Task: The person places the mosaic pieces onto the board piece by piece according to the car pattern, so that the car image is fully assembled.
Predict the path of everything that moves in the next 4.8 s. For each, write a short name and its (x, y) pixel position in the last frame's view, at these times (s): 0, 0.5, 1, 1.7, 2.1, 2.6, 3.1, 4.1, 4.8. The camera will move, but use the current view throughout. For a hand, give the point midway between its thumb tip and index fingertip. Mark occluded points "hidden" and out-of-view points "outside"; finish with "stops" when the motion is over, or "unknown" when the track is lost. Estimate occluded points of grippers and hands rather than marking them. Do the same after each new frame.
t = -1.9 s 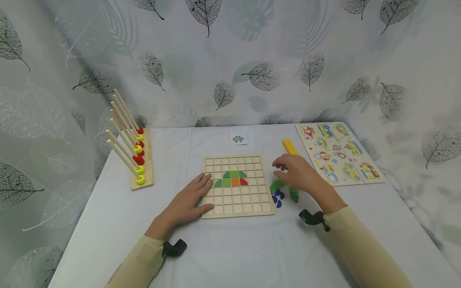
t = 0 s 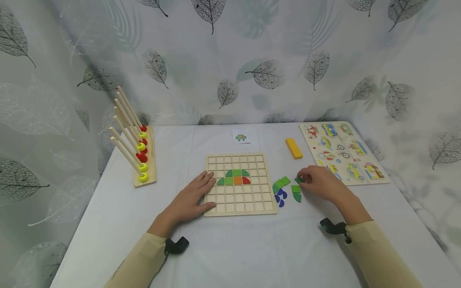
dark green quarter-circle tile: (299, 181) (298, 181) (294, 175) (280, 171) (273, 172) (269, 173) (264, 174) (256, 177) (254, 179)
right hand: (301, 183) (301, 183) (298, 178) (283, 174) (275, 173) (271, 175) (265, 176) (258, 179) (256, 181)

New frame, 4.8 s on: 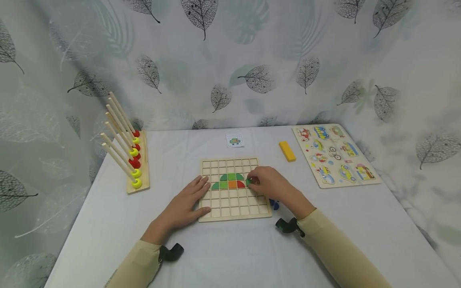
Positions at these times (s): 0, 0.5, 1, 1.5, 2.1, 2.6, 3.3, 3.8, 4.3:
right hand: (251, 184) (250, 185) (252, 182) (267, 174) (271, 186) (271, 190) (271, 185) stops

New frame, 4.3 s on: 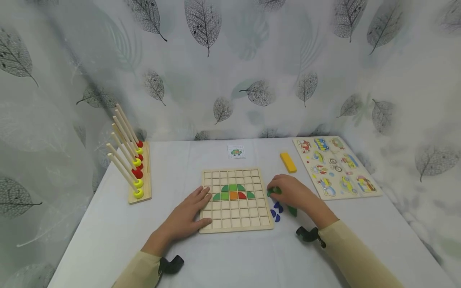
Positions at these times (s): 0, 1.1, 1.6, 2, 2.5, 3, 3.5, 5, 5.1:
dark green quarter-circle tile: (270, 192) (263, 186) (257, 184) (254, 184) (246, 183) (235, 187) (225, 194) (217, 203) (217, 203)
right hand: (271, 194) (264, 187) (258, 186) (255, 186) (246, 186) (235, 192) (225, 198) (219, 208) (219, 208)

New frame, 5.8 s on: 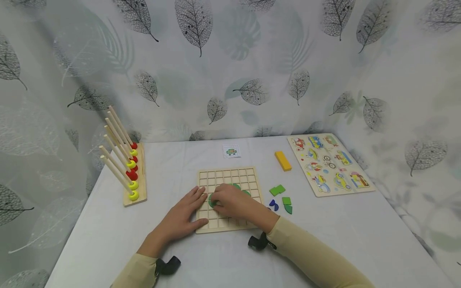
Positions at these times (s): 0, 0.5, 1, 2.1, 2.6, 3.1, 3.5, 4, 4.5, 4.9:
blue semicircle tile: (272, 203) (272, 203) (272, 203) (272, 203) (271, 199) (267, 194) (260, 189) (255, 187) (265, 193) (267, 196)
right hand: (215, 208) (218, 205) (246, 193) (273, 204) (271, 202) (269, 196) (260, 192) (256, 190) (266, 196) (270, 196)

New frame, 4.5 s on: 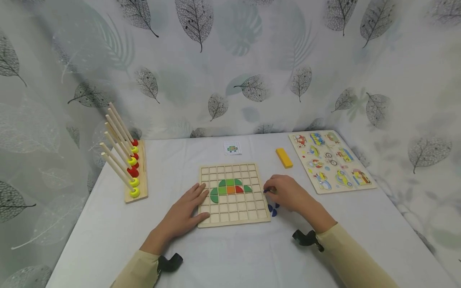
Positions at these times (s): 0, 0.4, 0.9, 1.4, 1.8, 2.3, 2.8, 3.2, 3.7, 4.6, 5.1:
light green square tile: hidden hidden (275, 188) (273, 187) (270, 184) (262, 182) (255, 181) (249, 181) (238, 184) (226, 190) (224, 194)
right hand: (267, 194) (271, 194) (278, 190) (275, 189) (272, 186) (263, 184) (256, 184) (250, 185) (239, 188) (228, 193) (225, 198)

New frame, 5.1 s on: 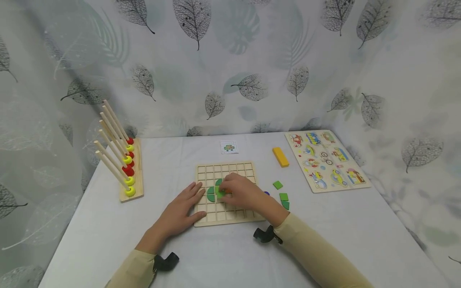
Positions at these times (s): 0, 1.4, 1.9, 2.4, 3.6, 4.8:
right hand: (222, 197) (222, 198) (233, 191) (254, 185) (281, 185) (280, 186)

